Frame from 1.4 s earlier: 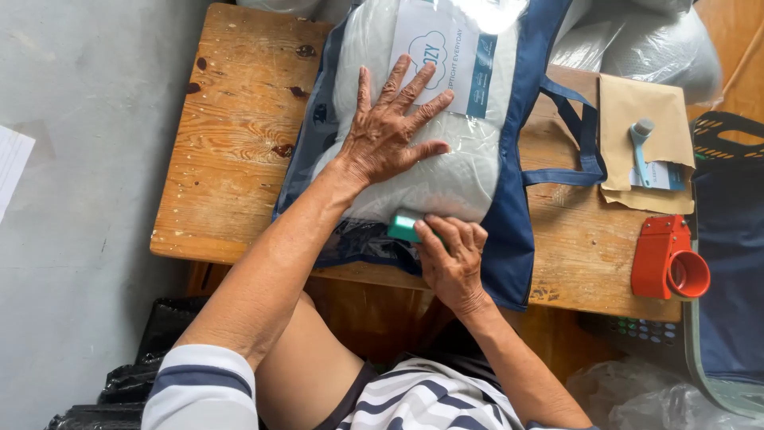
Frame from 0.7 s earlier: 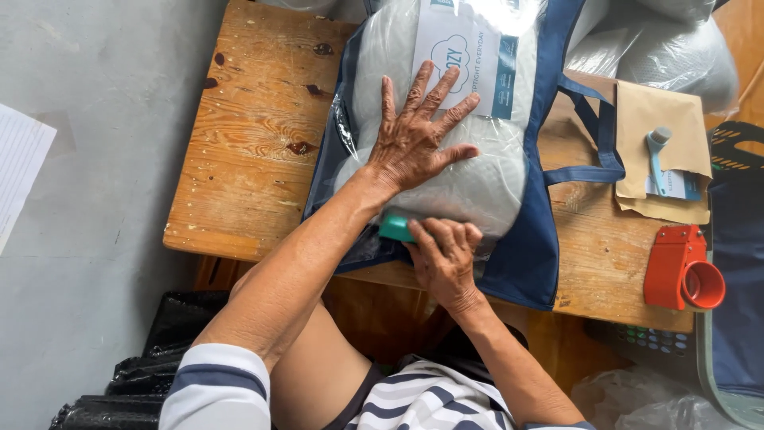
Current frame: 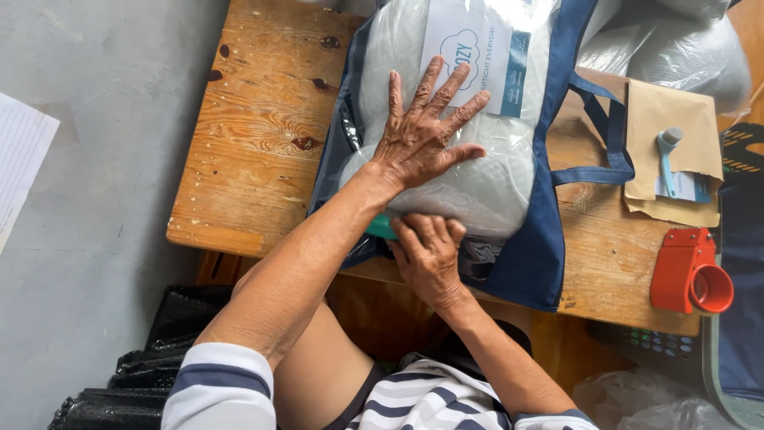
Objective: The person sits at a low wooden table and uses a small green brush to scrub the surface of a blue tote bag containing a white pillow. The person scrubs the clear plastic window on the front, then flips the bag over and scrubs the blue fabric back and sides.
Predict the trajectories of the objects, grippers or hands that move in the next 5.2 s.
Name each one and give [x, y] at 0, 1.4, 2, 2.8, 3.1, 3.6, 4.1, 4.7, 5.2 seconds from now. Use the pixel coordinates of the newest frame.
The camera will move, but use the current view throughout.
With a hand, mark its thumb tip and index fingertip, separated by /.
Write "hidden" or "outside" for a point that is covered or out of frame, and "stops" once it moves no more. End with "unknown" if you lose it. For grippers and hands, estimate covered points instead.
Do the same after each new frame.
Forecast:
blue and clear tote bag with white pillow: [454, 110] [459, 110] [459, 108] [453, 105] [461, 105] [458, 96] [455, 110] [442, 118] [410, 128]
small green scrub brush: [388, 228] hidden hidden [483, 198] [453, 266] [528, 206] [438, 234] [443, 174] [517, 144]
left hand: [486, 153]/[488, 95] [456, 170]/[470, 95] [459, 169]/[471, 94] [458, 169]/[471, 97] [460, 169]/[474, 92] [365, 134]/[339, 135] [371, 191]/[349, 191] [363, 180]/[352, 180] [410, 165]/[376, 146]
right hand: [391, 234]/[395, 221] [353, 233]/[341, 231] [363, 237]/[347, 214] [480, 217]/[497, 180] [464, 275]/[453, 250] [525, 223]/[548, 194] [437, 252]/[445, 219] [441, 194]/[455, 151] [517, 161]/[542, 127]

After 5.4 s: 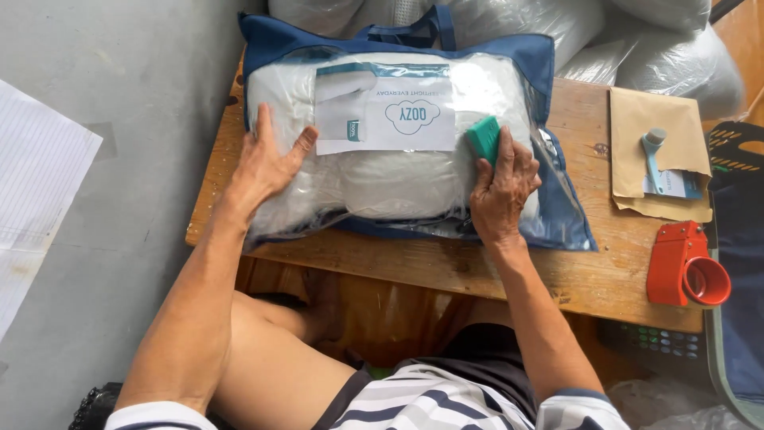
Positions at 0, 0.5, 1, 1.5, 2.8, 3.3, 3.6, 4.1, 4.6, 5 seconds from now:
small green scrub brush: [487, 142] [373, 202] [422, 180] [536, 178] [442, 223] [407, 196] [408, 238] [408, 216] [402, 190] [370, 276]
left hand: [315, 127]/[260, 103] [351, 193]/[291, 194] [397, 210]/[377, 105] [399, 211]/[378, 103] [409, 187]/[407, 98] [401, 145]/[404, 97] stops
right hand: [483, 159]/[506, 127] [376, 222]/[376, 183] [415, 201]/[439, 162] [527, 176]/[579, 156] [450, 225]/[440, 211] [407, 211]/[411, 180] [431, 232]/[396, 234] [410, 225]/[401, 204] [395, 202]/[407, 172] [376, 284]/[362, 262]

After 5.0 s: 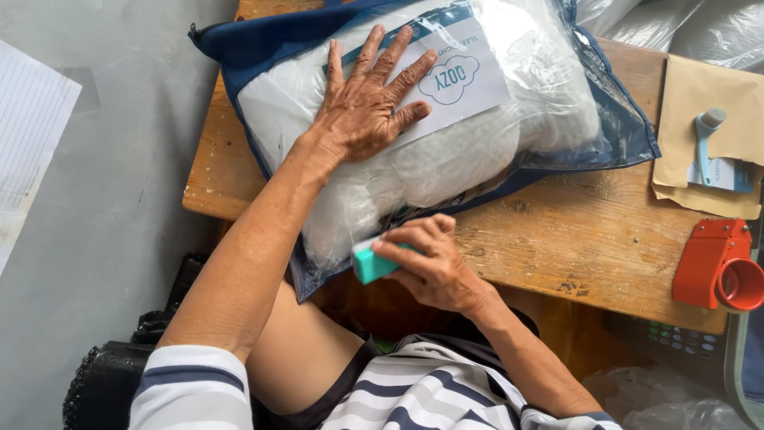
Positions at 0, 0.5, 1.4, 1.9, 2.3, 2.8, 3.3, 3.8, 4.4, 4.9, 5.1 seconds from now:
blue and clear tote bag with white pillow: [415, 98] [417, 96] [425, 108] [428, 108] [453, 74] [465, 61] [457, 67] [457, 71] [474, 65] [485, 54] [488, 59]
small green scrub brush: [381, 260] [371, 307] [394, 289] [378, 322] [477, 196] outside [382, 271] [391, 213] [446, 281] [549, 86] [480, 198]
left hand: [427, 110]/[435, 55] [427, 105]/[433, 51] [450, 102]/[448, 51] [450, 98]/[446, 46] [490, 47]/outside [448, 113]/[423, 39] [390, 60]/[410, 43] [438, 122]/[415, 44] [471, 128]/[439, 41] stops
right hand: [387, 270]/[373, 246] [377, 318]/[358, 296] [394, 306]/[386, 271] [377, 338]/[361, 311] [468, 210]/[483, 171] [538, 9]/outside [396, 269]/[368, 267] [405, 215]/[378, 203] [450, 292]/[432, 268] [538, 101]/[567, 65] [473, 212]/[488, 176]

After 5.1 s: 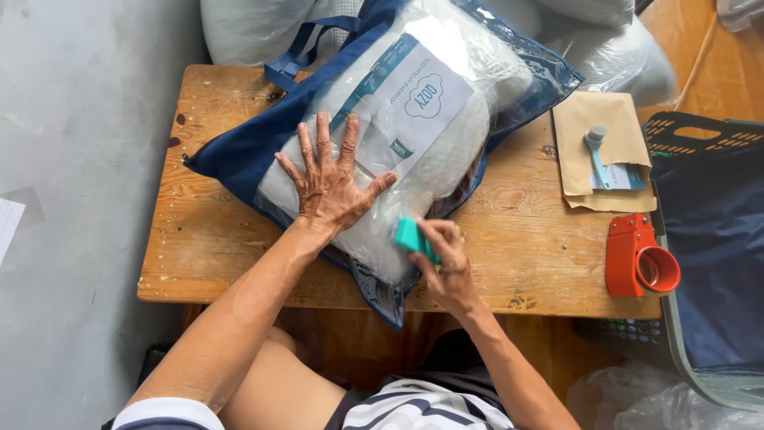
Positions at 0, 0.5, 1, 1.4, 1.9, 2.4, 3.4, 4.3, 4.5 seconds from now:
blue and clear tote bag with white pillow: [392, 125] [404, 130] [397, 136] [405, 136] [401, 132] [400, 133] [405, 131] [394, 137] [396, 127]
small green scrub brush: [417, 239] [503, 75] [387, 170] [408, 165] [391, 265] [434, 308] [447, 211] [407, 60] [360, 124]
left hand: [393, 179]/[353, 118] [438, 194]/[385, 131] [361, 152]/[374, 154] [427, 104]/[435, 93] [450, 161]/[449, 105] [452, 150]/[445, 96] [417, 113]/[413, 58] [346, 148]/[328, 114] [401, 229]/[367, 158]
right hand: [414, 252]/[418, 219] [493, 80]/[512, 47] [377, 183]/[382, 157] [399, 173]/[397, 149] [410, 272]/[380, 265] [438, 320]/[422, 301] [455, 223]/[436, 196] [405, 75]/[408, 44] [359, 144]/[354, 112]

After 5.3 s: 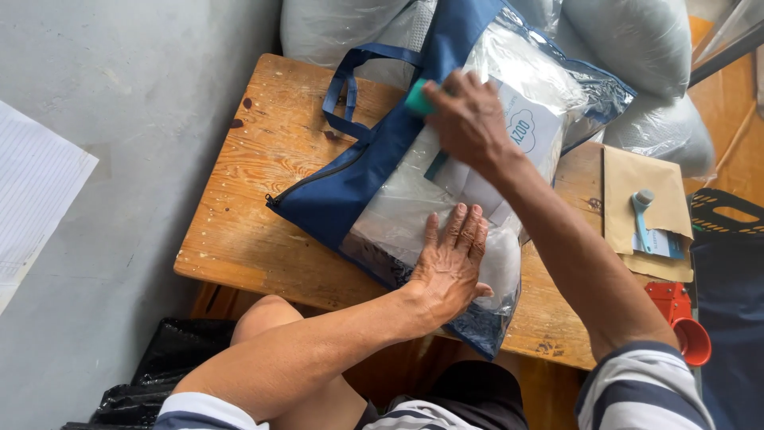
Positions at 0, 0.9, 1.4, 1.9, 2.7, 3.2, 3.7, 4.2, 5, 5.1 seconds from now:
blue and clear tote bag with white pillow: [472, 153] [479, 146] [498, 147] [485, 151] [486, 153] [482, 149] [478, 154] [479, 152] [479, 157] [478, 158]
small green scrub brush: [426, 99] [531, 111] [412, 202] [418, 206] [386, 297] [477, 122] [428, 251] [435, 316] [488, 260] [482, 275]
left hand: [489, 292]/[483, 225] [474, 125]/[481, 115] [520, 53]/[510, 86] [531, 97]/[512, 90] [528, 104]/[513, 95] [450, 42]/[482, 51] [521, 113]/[502, 86] [511, 119]/[501, 87] [514, 134]/[508, 95] [514, 138]/[508, 97]
right hand: [432, 118]/[425, 89] [525, 121]/[546, 92] [412, 216]/[417, 191] [404, 212]/[407, 196] [395, 304]/[377, 279] [476, 137]/[480, 111] [436, 253]/[423, 245] [443, 325]/[425, 303] [491, 269]/[486, 251] [491, 280]/[476, 266]

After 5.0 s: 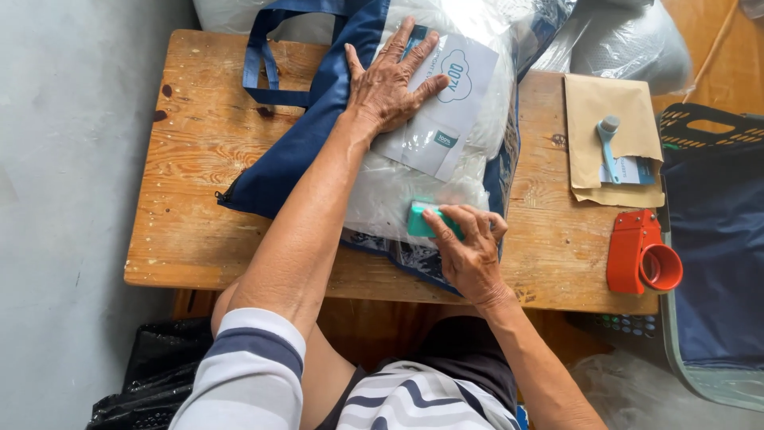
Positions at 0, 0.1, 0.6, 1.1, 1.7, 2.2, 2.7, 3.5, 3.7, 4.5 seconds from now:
blue and clear tote bag with white pillow: [415, 110] [414, 112] [418, 117] [408, 120] [416, 121] [410, 119] [411, 111] [407, 119] stops
small green scrub brush: [432, 221] [430, 237] [438, 299] [472, 101] [462, 282] [304, 202] [379, 247] [392, 202] [354, 185] [420, 269]
left hand: [445, 77]/[437, 34] [446, 83]/[436, 35] [459, 127]/[446, 71] [447, 107]/[435, 56] [440, 114]/[421, 48] [279, 183]/[260, 187] [274, 190]/[267, 177] [292, 213]/[297, 225] [296, 217]/[297, 231] [281, 220]/[294, 226]
right hand: [437, 230]/[427, 212] [440, 240]/[422, 229] [446, 306]/[425, 286] [476, 112]/[478, 77] [471, 288]/[454, 270] [308, 215]/[299, 191] [394, 253]/[379, 240] [387, 220]/[398, 179] [348, 201]/[360, 169] [420, 284]/[429, 257]

